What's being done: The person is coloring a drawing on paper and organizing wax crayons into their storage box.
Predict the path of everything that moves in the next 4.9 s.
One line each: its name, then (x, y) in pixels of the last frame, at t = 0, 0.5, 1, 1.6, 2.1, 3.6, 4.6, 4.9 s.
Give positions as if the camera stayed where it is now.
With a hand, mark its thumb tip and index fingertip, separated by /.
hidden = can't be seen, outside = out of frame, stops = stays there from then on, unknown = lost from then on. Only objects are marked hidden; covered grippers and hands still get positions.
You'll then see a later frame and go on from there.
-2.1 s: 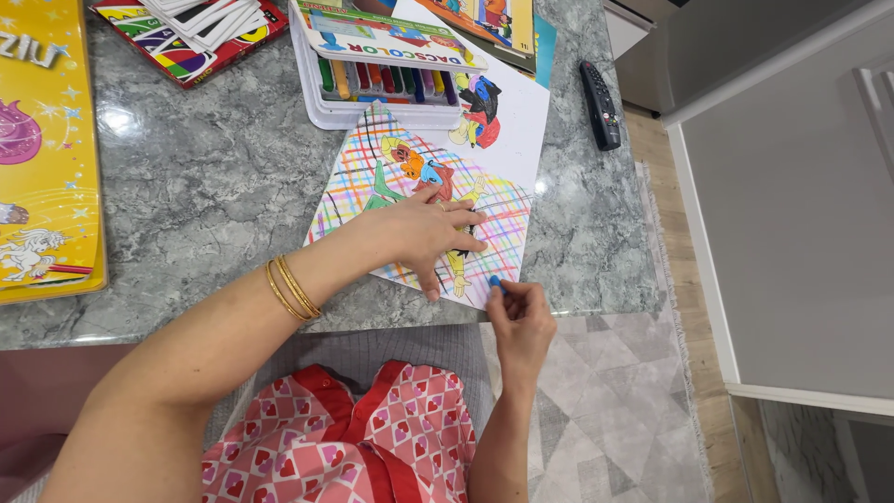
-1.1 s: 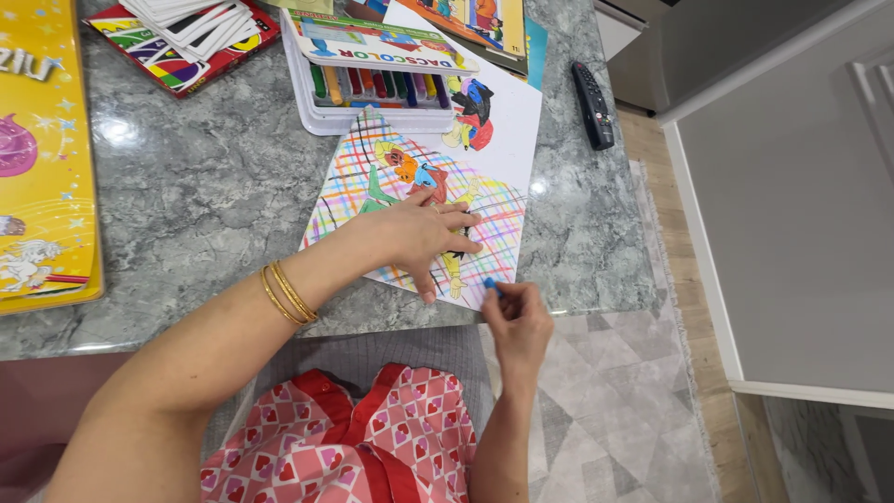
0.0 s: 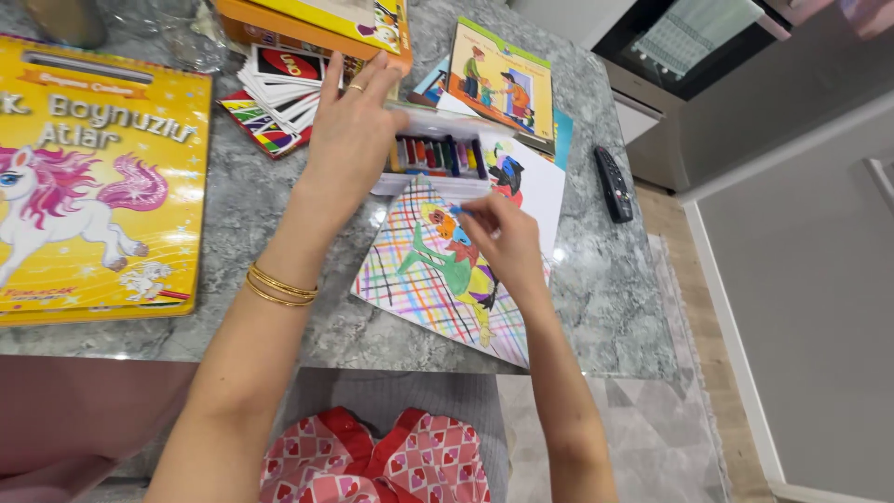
white plastic crayon box: (433, 151) (417, 138) (422, 146) (423, 150) (425, 153) (412, 180) (393, 284) (390, 285)
blue wax crayon: (455, 211) (379, 139) hidden hidden (348, 290) stops
left hand: (390, 131)/(401, 133) (374, 122)/(389, 102) (371, 121)/(392, 102) (382, 103)/(390, 91) (390, 103)/(382, 90) (373, 89)/(366, 69) (349, 205)/(351, 201) (349, 206)/(349, 204)
right hand: (463, 219)/(470, 208) (408, 155)/(407, 142) (453, 136)/(444, 124) (469, 143)/(477, 136) (485, 160)/(487, 160) (457, 247)/(471, 229) (429, 353)/(443, 338) (427, 355)/(443, 338)

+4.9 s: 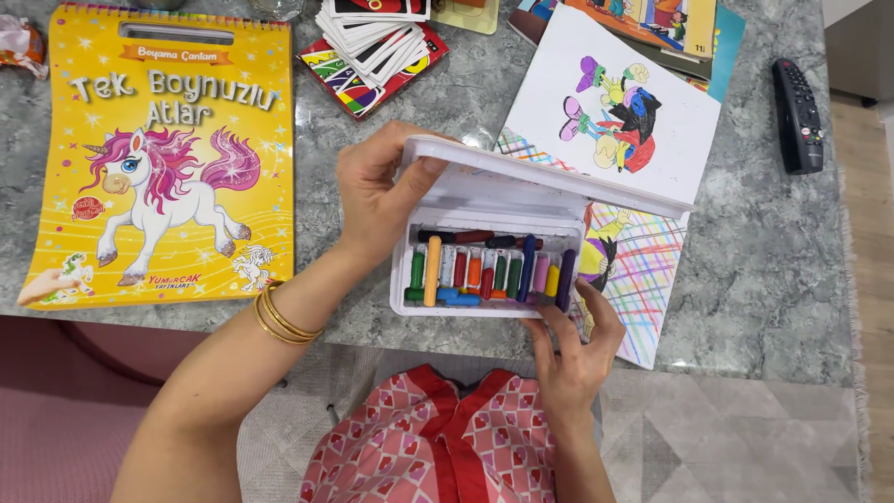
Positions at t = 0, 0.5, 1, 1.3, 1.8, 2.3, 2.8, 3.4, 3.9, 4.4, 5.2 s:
white plastic crayon box: (489, 245) (487, 243) (485, 242) (480, 241) (477, 240) (476, 238) (473, 237) (441, 202) (455, 210) stops
yellow wax crayon: (552, 279) (552, 279) (552, 279) (552, 279) (552, 279) (552, 279) (546, 272) (668, 348) (631, 360) (620, 351) (632, 347)
left hand: (445, 156)/(446, 150) (446, 155)/(447, 148) (442, 150)/(440, 148) (432, 147)/(427, 150) (430, 143)/(427, 149) (428, 140)/(423, 146) (425, 134)/(423, 140) (372, 82)/(369, 104) (467, 215)/(512, 200) (574, 349)/(568, 334) (577, 352)/(557, 331)
right hand: (525, 318)/(546, 304) (521, 324)/(546, 306) (557, 296)/(569, 284) (570, 267)/(573, 245) (588, 299)/(590, 273) (565, 303)/(565, 273) (534, 285)/(542, 256) (669, 350)/(669, 333) (612, 353)/(618, 339) (600, 348)/(606, 335) (610, 343)/(619, 332)

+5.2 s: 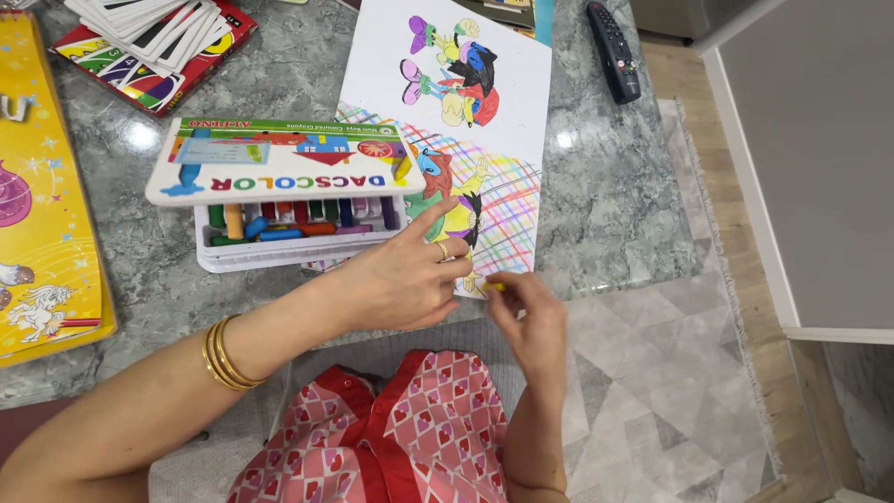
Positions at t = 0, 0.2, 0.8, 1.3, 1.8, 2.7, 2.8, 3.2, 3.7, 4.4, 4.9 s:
white plastic crayon box: (293, 193) (293, 193) (293, 193) (293, 193) (293, 193) (306, 204) (303, 203) (304, 203) (311, 203) (294, 185) (294, 185)
yellow wax crayon: (494, 286) (514, 281) (551, 277) (532, 274) (534, 274) (406, 207) (391, 206) (363, 200) hidden hidden (372, 197)
pink wax crayon: (360, 207) (360, 207) (360, 207) (360, 207) (360, 207) (360, 207) (360, 207) (360, 207) (345, 191) (513, 292) (523, 284)
left hand: (452, 306)/(431, 292) (450, 308)/(429, 293) (449, 309)/(428, 296) (448, 310)/(430, 297) (450, 309)/(429, 296) (290, 183)/(273, 148) (286, 156)/(259, 148) (287, 138)/(258, 136) (290, 140)/(273, 135) (455, 315)/(476, 294) (455, 316)/(455, 297)
right hand: (489, 291)/(495, 279) (509, 285)/(513, 273) (548, 277)/(552, 266) (528, 275)/(531, 265) (526, 276)/(532, 265) (408, 225)/(420, 212) (392, 222)/(401, 208) (353, 219)/(357, 185) (362, 203)/(358, 176) (507, 292)/(510, 281) (503, 292)/(505, 278)

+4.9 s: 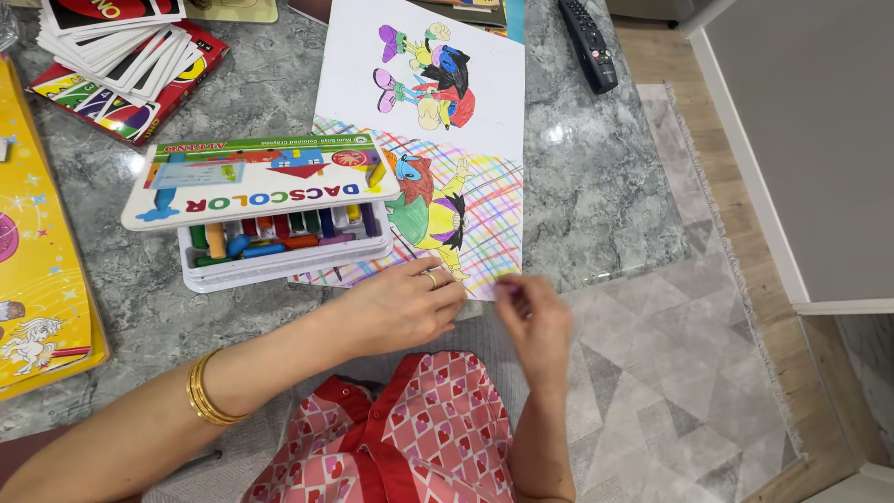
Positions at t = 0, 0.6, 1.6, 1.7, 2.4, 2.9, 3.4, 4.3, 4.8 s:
white plastic crayon box: (272, 210) (272, 210) (291, 208) (299, 213) (285, 216) (276, 215) (295, 226) (283, 207) (283, 207)
pink wax crayon: (508, 288) (521, 281) (479, 271) (428, 260) (316, 210) hidden hidden hidden hidden
orange wax crayon: (264, 224) (264, 224) (264, 224) (264, 224) (264, 224) (328, 273) (384, 317) (511, 293) (519, 288)
left hand: (445, 324)/(444, 306) (443, 324)/(446, 303) (320, 249)/(344, 186) (272, 240)/(279, 140) (241, 167)/(222, 167) (240, 164)/(219, 165) (288, 205)/(274, 189) (469, 321)/(484, 291) (469, 319)/(483, 288)
right hand: (493, 296)/(494, 282) (500, 287)/(506, 277) (477, 274)/(478, 256) (427, 273)/(422, 246) (315, 230)/(315, 199) (270, 238)/(254, 199) (388, 340)/(386, 298) (518, 299)/(520, 288) (520, 290)/(526, 279)

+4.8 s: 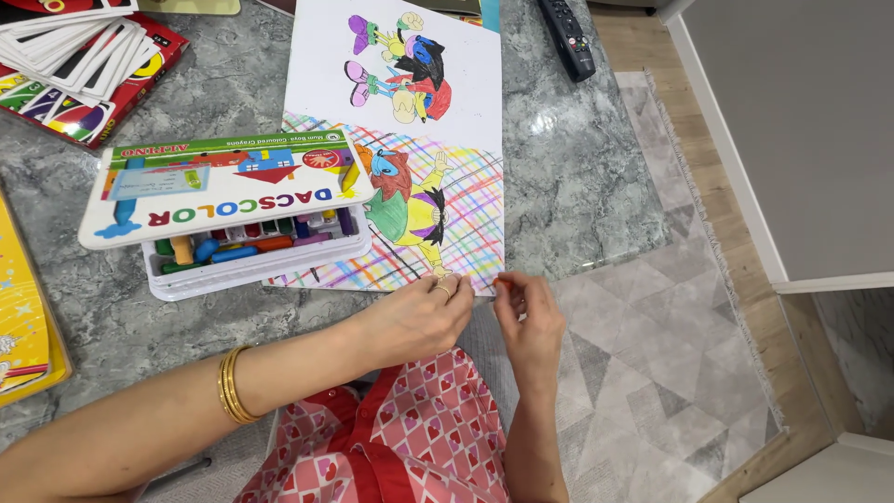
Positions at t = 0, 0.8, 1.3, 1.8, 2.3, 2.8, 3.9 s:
white plastic crayon box: (240, 210) (240, 210) (268, 215) (246, 227) (239, 229) (241, 231) (233, 227)
orange wax crayon: (499, 284) (512, 278) (370, 269) (211, 240) hidden hidden hidden
left hand: (448, 318)/(461, 286) (444, 318)/(458, 286) (241, 259)/(216, 141) (176, 185)/(171, 175) (179, 176)/(148, 186) (175, 179)/(153, 181) (172, 178)/(157, 173)
right hand: (499, 286)/(505, 275) (514, 281)/(521, 274) (378, 282)/(374, 260) (228, 248)/(207, 228) (175, 266)/(148, 236) (164, 273)/(157, 231) (187, 267)/(173, 244)

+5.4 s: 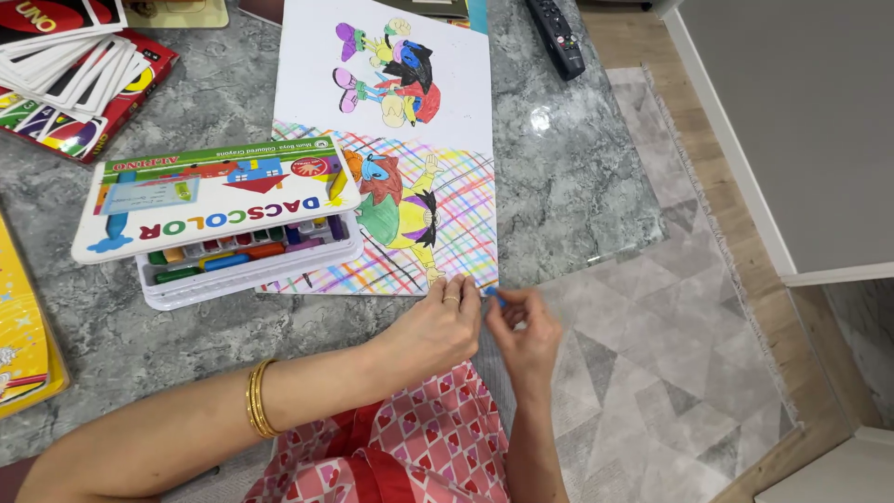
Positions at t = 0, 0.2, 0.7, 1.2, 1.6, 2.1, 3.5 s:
white plastic crayon box: (233, 217) (233, 217) (233, 217) (225, 222) (200, 225) (243, 216) (136, 159)
blue wax crayon: (493, 293) (502, 291) (466, 286) (315, 222) (294, 223) (399, 252) (448, 236)
left hand: (454, 325)/(465, 288) (453, 327)/(463, 289) (408, 304)/(432, 261) (204, 247)/(191, 159) (180, 189)/(175, 165) (320, 288)/(325, 173) (256, 165)/(259, 98)
right hand: (493, 300)/(504, 294) (496, 299)/(507, 294) (466, 294)/(474, 282) (320, 235)/(325, 216) (301, 236)/(301, 218) (403, 263)/(405, 247) (450, 244)/(455, 229)

